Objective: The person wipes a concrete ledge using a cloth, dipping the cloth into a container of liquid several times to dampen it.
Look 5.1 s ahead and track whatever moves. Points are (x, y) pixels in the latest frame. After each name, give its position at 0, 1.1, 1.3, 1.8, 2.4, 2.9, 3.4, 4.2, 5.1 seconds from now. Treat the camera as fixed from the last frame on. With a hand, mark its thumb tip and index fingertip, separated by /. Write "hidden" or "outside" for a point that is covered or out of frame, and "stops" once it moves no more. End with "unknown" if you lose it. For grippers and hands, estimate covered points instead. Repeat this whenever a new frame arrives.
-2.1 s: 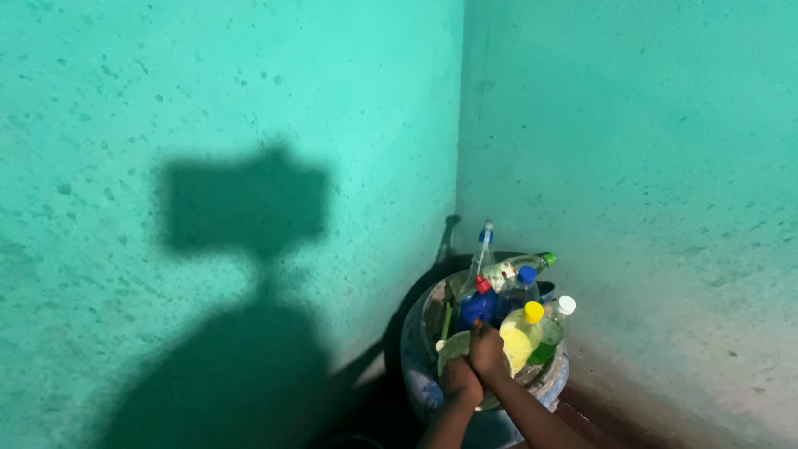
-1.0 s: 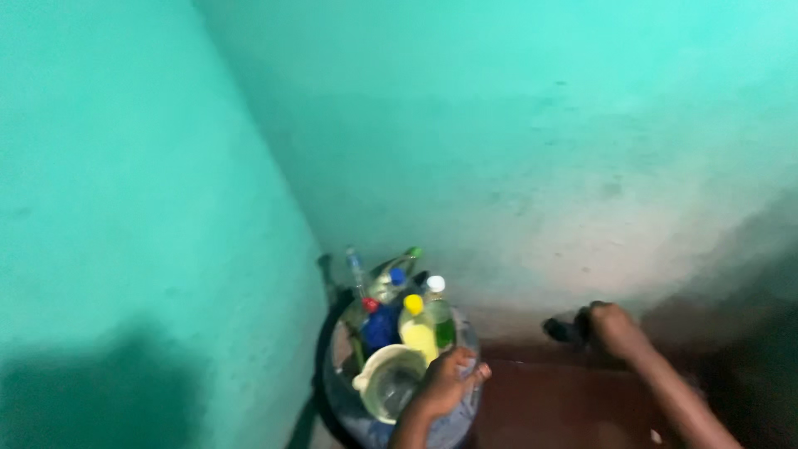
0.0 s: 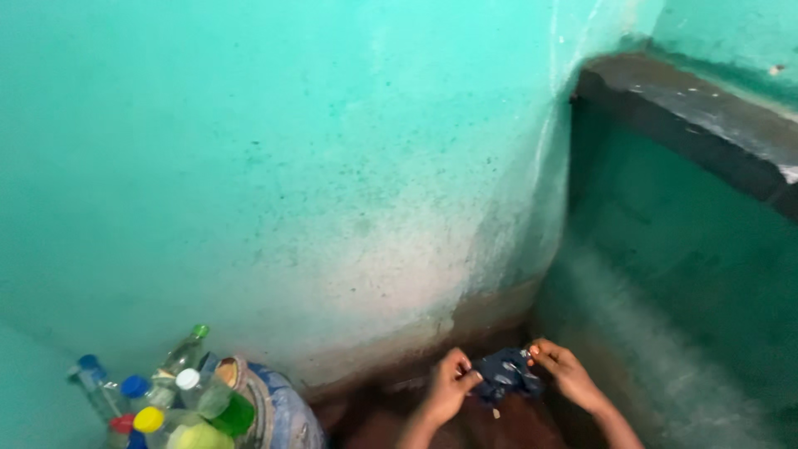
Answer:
dark blue patterned cloth: (504, 375) (567, 359) (641, 384) (581, 350) (572, 331) (572, 369) (595, 360) (609, 375) outside
left hand: (482, 379)/(471, 371) (512, 316)/(508, 311) (523, 323)/(520, 318) (556, 414)/(556, 390) (527, 308)/(527, 304) (564, 402)/(563, 332) (547, 343)/(543, 336) (567, 338)/(565, 306) outside
right hand: (531, 355)/(531, 366) (606, 345)/(600, 345) (626, 356)/(626, 355) (612, 338)/(605, 327) (605, 361)/(637, 309) (587, 394)/(586, 318) (619, 388)/(617, 360) (620, 361)/(628, 345) outside

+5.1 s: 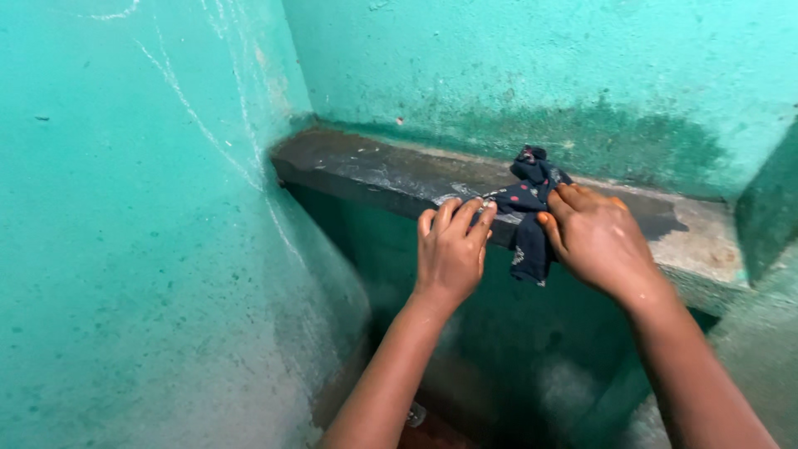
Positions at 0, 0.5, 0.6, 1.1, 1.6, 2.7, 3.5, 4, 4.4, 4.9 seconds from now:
dark blue patterned cloth: (530, 210) (430, 201) (408, 195) (372, 168) (503, 213) (434, 178) (546, 210) (538, 217) (451, 207) (516, 218)
left hand: (483, 234)/(493, 204) (407, 226)/(401, 204) (393, 230)/(383, 208) (370, 260)/(363, 245) (443, 259)/(441, 233) (417, 243)/(394, 176) (401, 244)/(398, 178) (404, 248)/(401, 179) (399, 246)/(402, 180) (398, 252)/(395, 185)
right hand: (542, 218)/(553, 196) (441, 206)/(445, 171) (410, 197)/(418, 163) (359, 186)/(368, 163) (529, 235)/(515, 206) (432, 220)/(424, 181) (594, 250)/(557, 211) (520, 267)/(506, 234) (428, 258)/(417, 235) (538, 183)/(561, 155)

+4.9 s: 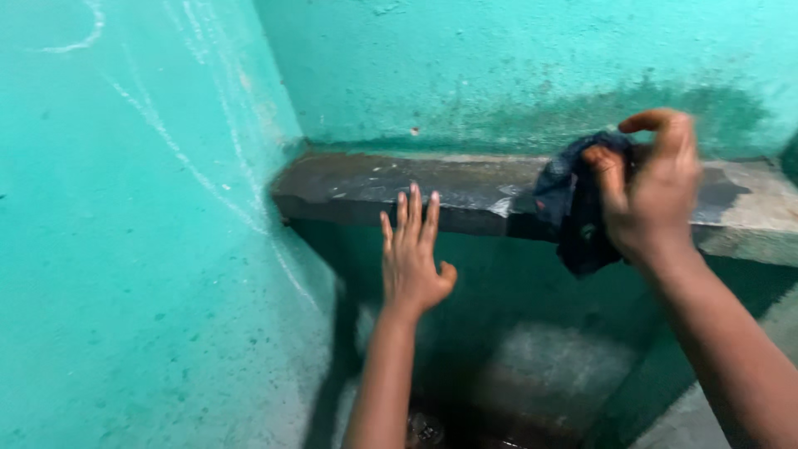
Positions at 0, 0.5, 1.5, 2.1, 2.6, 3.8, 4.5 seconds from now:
dark blue patterned cloth: (579, 200) (476, 219) (519, 195) (604, 194) (699, 199) (400, 168) (451, 205)
left hand: (438, 265)/(427, 196) (381, 340)/(347, 296) (420, 324)/(406, 279) (531, 237)/(507, 180) (534, 240)/(503, 185) (427, 233)/(382, 172) (426, 219)/(375, 167)
right hand: (596, 162)/(614, 132) (414, 189)/(413, 171) (509, 223)/(508, 191) (630, 198)/(606, 176) (713, 207)/(712, 204) (421, 186)/(396, 164) (480, 186)/(446, 193)

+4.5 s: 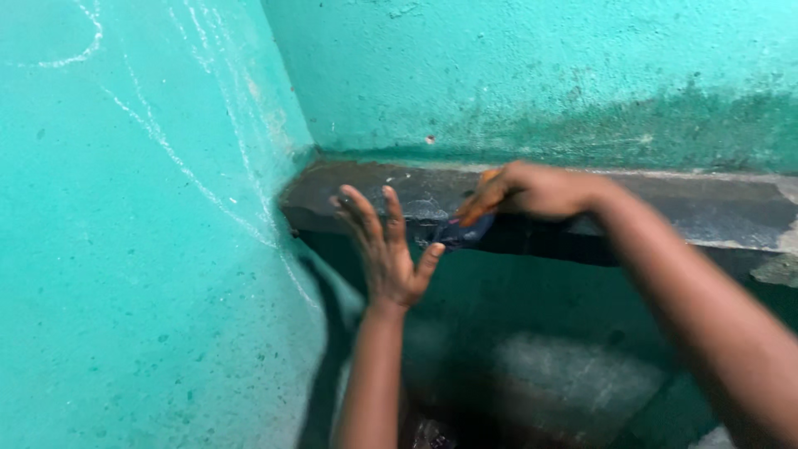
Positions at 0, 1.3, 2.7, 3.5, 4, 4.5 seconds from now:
dark blue patterned cloth: (468, 228) (480, 217) (556, 223) (748, 207) (722, 191) (541, 198)
left hand: (441, 245)/(387, 189) (413, 218)/(391, 177) (510, 215)/(477, 162) (547, 208)/(507, 162) (552, 201)/(510, 152) (528, 195)/(488, 142)
right hand: (499, 208)/(463, 215) (537, 231)/(487, 213) (589, 248)/(588, 217) (747, 238)/(761, 246) (737, 214)/(741, 189) (574, 225)/(563, 195)

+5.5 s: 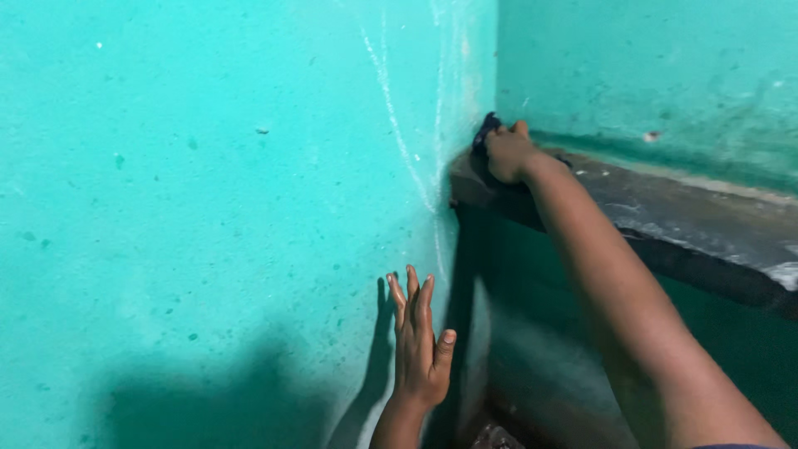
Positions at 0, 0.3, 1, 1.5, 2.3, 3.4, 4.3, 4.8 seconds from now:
dark blue patterned cloth: (486, 140) (480, 151) (468, 193) (530, 198) (512, 246) (507, 260) (469, 339) (459, 299)
left hand: (451, 327)/(427, 275) (440, 336)/(418, 284) (458, 351)/(444, 292) (445, 359)/(431, 299) (454, 377)/(443, 312) (465, 398)/(450, 331) (494, 388)/(443, 326) (464, 294)/(433, 272)
right hand: (496, 158)/(491, 146) (495, 156)/(477, 143) (451, 211)/(442, 195) (491, 234)/(497, 228) (547, 275)/(525, 247) (540, 292)/(516, 260) (482, 321)/(462, 301) (560, 270)/(574, 252)

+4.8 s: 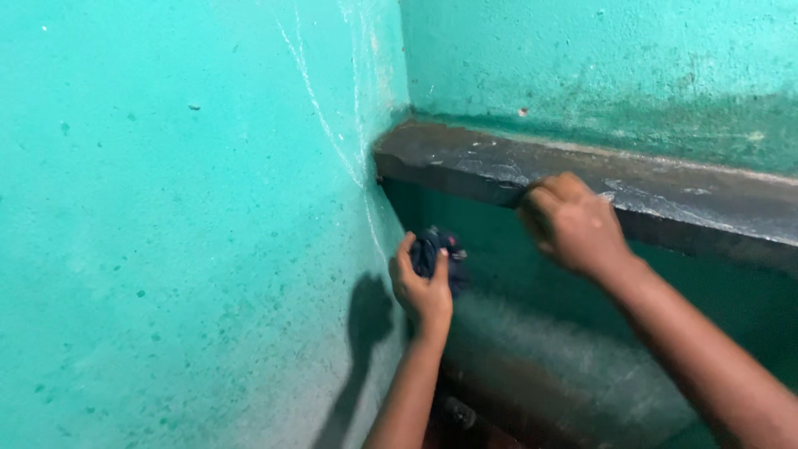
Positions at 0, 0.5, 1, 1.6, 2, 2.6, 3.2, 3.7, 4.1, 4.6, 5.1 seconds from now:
dark blue patterned cloth: (438, 258) (458, 194) (584, 281) (457, 204) (562, 243) (452, 219) (644, 258) (460, 251) (482, 229) (616, 270) (576, 256)
left hand: (442, 253)/(413, 236) (469, 186)/(446, 171) (572, 276)/(577, 253) (466, 199)/(445, 181) (568, 256)/(562, 218) (468, 222)/(448, 206) (652, 276)/(648, 241) (471, 249)/(457, 237) (491, 226)/(471, 206) (612, 286)/(622, 256) (499, 287)/(503, 256)
right hand: (517, 222)/(527, 206) (533, 207)/(552, 162) (531, 203)/(542, 157) (662, 157)/(600, 146) (713, 179)/(732, 135) (690, 182)/(710, 150) (703, 169)/(703, 157) (728, 161)/(682, 163) (678, 194)/(693, 170) (673, 219)/(682, 172) (587, 273)/(568, 251)

